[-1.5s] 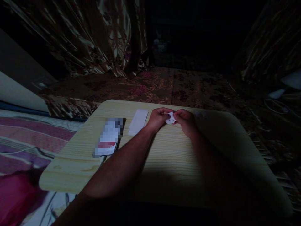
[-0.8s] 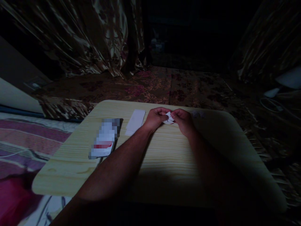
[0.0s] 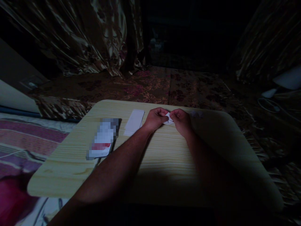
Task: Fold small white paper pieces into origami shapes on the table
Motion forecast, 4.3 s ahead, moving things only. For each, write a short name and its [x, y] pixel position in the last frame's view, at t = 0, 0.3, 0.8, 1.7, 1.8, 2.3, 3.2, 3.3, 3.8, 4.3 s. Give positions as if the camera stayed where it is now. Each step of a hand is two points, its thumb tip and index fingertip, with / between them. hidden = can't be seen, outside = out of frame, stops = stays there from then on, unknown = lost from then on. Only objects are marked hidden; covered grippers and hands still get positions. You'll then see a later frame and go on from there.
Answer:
left hand: [170, 119]/[168, 114] [170, 119]/[169, 115] [170, 120]/[168, 115] [170, 118]/[168, 115] [169, 117]/[168, 116] [169, 114]/[167, 116] [168, 112]/[167, 114] stops

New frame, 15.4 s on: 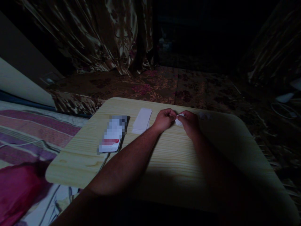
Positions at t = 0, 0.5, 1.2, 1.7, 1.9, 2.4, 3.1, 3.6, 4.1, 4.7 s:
small folded white origami paper: [179, 120] [179, 114] [177, 109] [179, 111] [178, 113] [175, 112] stops
left hand: [176, 118]/[176, 118] [175, 112]/[173, 114] [173, 110]/[171, 111] [177, 113]/[175, 113] [177, 111]/[176, 110] [175, 111]/[172, 113] [177, 112]/[174, 114] stops

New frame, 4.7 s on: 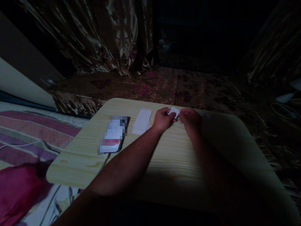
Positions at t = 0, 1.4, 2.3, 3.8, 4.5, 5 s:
right hand: [180, 113]/[181, 111] [180, 115]/[179, 114] [178, 117]/[176, 115] [178, 115]/[179, 117] stops

